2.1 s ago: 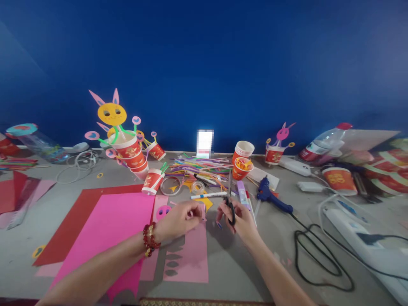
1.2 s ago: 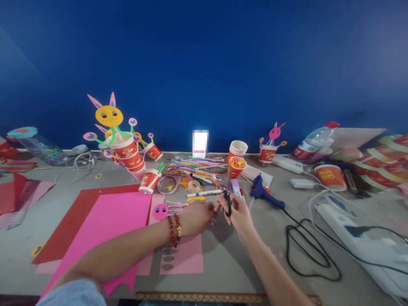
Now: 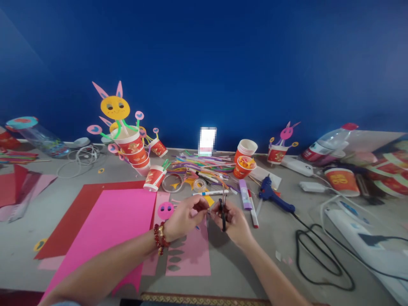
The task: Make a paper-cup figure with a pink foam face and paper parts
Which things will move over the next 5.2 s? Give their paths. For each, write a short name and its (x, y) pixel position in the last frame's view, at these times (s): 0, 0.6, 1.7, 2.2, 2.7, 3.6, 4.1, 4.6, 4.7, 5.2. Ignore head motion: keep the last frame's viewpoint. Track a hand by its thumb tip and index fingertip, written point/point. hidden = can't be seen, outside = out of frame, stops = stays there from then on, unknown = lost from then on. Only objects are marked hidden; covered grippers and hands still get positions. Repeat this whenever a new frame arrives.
black-handled scissors: (223, 209) (212, 212) (209, 214) (209, 214) (216, 210) (219, 211) (224, 209) (224, 208) (224, 208) (222, 210)
small pink and blue paper ear: (209, 211) (205, 201) (203, 202) (203, 202) (204, 203) (207, 208) (211, 214) stops
left hand: (207, 211)/(210, 209) (204, 199)/(201, 206) (203, 199)/(201, 205) (203, 198)/(201, 204) (205, 201)/(201, 208) (207, 204)/(203, 211) (211, 213)/(207, 216) (210, 213)/(208, 216) (209, 214)/(208, 215) (207, 217)/(209, 219)
right hand: (208, 216)/(214, 212) (210, 216)/(211, 223) (206, 221)/(207, 228) (205, 222)/(208, 229) (209, 215)/(212, 222) (207, 218)/(209, 220) (207, 217)/(213, 219) (210, 212)/(215, 218) (209, 214)/(214, 218) (207, 218)/(214, 221)

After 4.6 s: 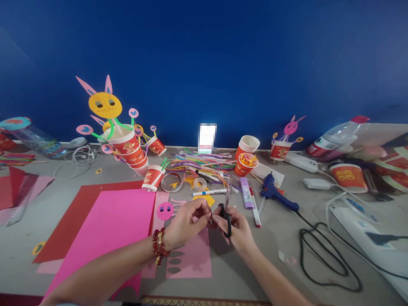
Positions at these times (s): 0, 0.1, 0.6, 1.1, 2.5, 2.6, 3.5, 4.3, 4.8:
black-handled scissors: (226, 209) (225, 209) (223, 212) (212, 217) (207, 220) (207, 220) (226, 203) (227, 219) (229, 224)
small pink and blue paper ear: (211, 218) (210, 218) (211, 217) (204, 205) (201, 200) (201, 200) (203, 196) (190, 187) (199, 200)
left hand: (211, 215)/(209, 218) (209, 215)/(208, 217) (208, 219)/(210, 221) (205, 203)/(203, 205) (202, 203)/(199, 202) (202, 203)/(199, 202) (204, 199)/(204, 198) (188, 186)/(187, 184) (198, 200)/(200, 203)
right hand: (211, 215)/(216, 219) (209, 216)/(215, 220) (208, 220)/(215, 223) (206, 222)/(208, 227) (204, 226)/(207, 234) (204, 227)/(208, 235) (223, 207)/(229, 211) (236, 223)/(237, 217) (239, 225)/(239, 223)

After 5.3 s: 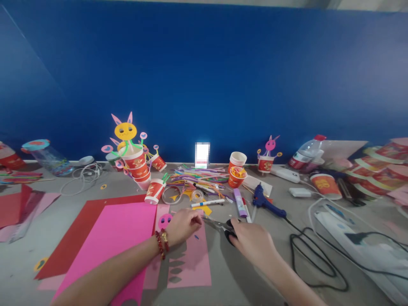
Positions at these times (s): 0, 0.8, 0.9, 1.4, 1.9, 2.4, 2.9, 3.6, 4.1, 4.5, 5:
round pink foam face: (165, 221) (165, 223) (166, 224) (171, 229) (209, 233) (207, 213) (212, 233) (219, 249) (194, 276) (188, 208) (205, 225)
purple glue stick: (240, 203) (240, 203) (240, 203) (240, 203) (240, 203) (240, 203) (239, 200) (231, 226) (298, 198) (233, 207) (230, 215)
purple glue stick cap: (237, 193) (237, 193) (237, 193) (237, 193) (237, 193) (237, 193) (237, 194) (212, 231) (186, 251) (197, 233) (207, 216)
small pink and blue paper ear: (200, 221) (194, 229) (194, 229) (194, 229) (194, 229) (194, 229) (194, 229) (194, 229) (194, 229) (194, 229) hidden
left hand: (197, 224)/(203, 227) (169, 230)/(171, 217) (169, 230)/(170, 217) (177, 232)/(175, 221) (212, 239)/(215, 219) (208, 223)/(212, 210) (204, 236)/(217, 225) (215, 247)/(212, 248) (197, 268)/(181, 278) (189, 207)/(184, 216) (198, 223)/(205, 219)
right hand: (235, 234)/(234, 229) (232, 232)/(232, 228) (232, 232)/(232, 227) (213, 230)/(212, 231) (211, 232)/(207, 250) (209, 218)/(210, 227) (239, 202)/(244, 199) (221, 226)/(222, 222) (288, 186)/(289, 199) (225, 202)/(221, 202) (216, 218)/(219, 202)

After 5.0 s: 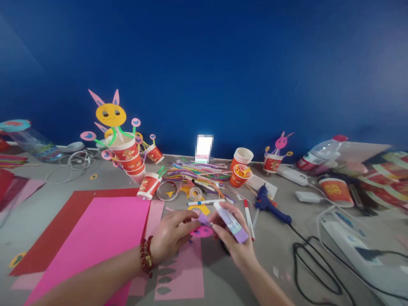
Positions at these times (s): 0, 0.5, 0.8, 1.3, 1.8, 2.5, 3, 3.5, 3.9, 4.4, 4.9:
round pink foam face: (201, 231) (201, 238) (197, 223) (198, 224) (195, 226) (195, 227) (200, 225) stops
purple glue stick: (231, 222) (226, 234) (224, 221) (219, 230) (210, 234) (211, 234) (217, 228) (211, 233) (213, 230) (212, 230) (216, 228)
left hand: (194, 229)/(202, 225) (193, 238)/(204, 227) (195, 225)/(205, 222) (199, 224)/(202, 231) (196, 228)/(202, 230) (195, 228)/(203, 225) (197, 228)/(205, 225) (195, 229)/(202, 227) (195, 229)/(202, 228) (196, 228)/(203, 227) (198, 225)/(204, 225)
right hand: (215, 226)/(220, 207) (215, 239)/(216, 221) (216, 223)/(214, 208) (211, 227)/(211, 221) (203, 231)/(203, 224) (204, 231)/(202, 224) (207, 225)/(208, 223) (204, 228)/(205, 224) (204, 228)/(204, 224) (205, 226)/(206, 223) (207, 224)/(208, 223)

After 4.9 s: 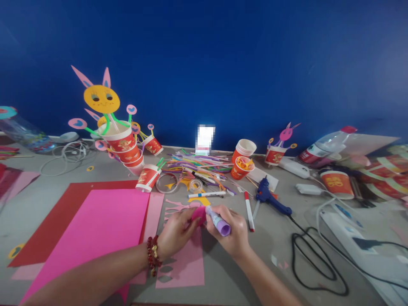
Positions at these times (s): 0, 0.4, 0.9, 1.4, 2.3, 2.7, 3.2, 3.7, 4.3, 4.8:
round pink foam face: (199, 216) (198, 216) (199, 216) (197, 215) (200, 217) (198, 217) (199, 216) (199, 216) (189, 198) (188, 199)
purple glue stick: (218, 221) (216, 222) (217, 224) (215, 225) (219, 221) (216, 223) (218, 222) (217, 221) (251, 189) (232, 194)
left hand: (199, 217)/(205, 217) (199, 217)/(203, 218) (199, 217)/(203, 219) (199, 220)/(203, 222) (197, 220)/(204, 216) (197, 220)/(204, 215) (199, 220)/(205, 214) (198, 218)/(205, 214) (190, 197)/(191, 198) (191, 198)/(190, 202)
right hand: (208, 216)/(209, 216) (208, 217)/(209, 216) (209, 218)/(208, 216) (207, 220)/(207, 217) (208, 217)/(209, 217) (208, 219)/(209, 217) (208, 217)/(210, 217) (210, 215)/(212, 217) (257, 191)/(249, 182) (228, 197)/(228, 188)

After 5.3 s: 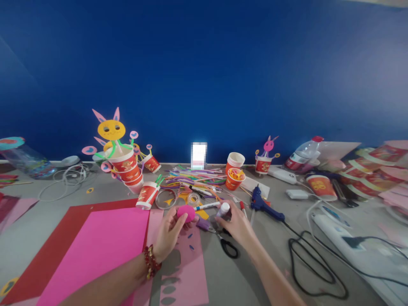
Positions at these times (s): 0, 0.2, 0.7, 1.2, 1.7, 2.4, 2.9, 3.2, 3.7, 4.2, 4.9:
purple glue stick cap: (203, 224) (203, 224) (207, 224) (232, 201) (230, 200) (226, 204) stops
right hand: (220, 215)/(221, 204) (224, 213)/(229, 201) (210, 226)/(203, 219) (229, 198)/(229, 203) (227, 201)/(228, 204) (221, 202)/(226, 203) (221, 203)/(226, 204) (220, 205)/(223, 189) (200, 240)/(191, 239) (198, 242)/(191, 236) (201, 240)/(195, 242)

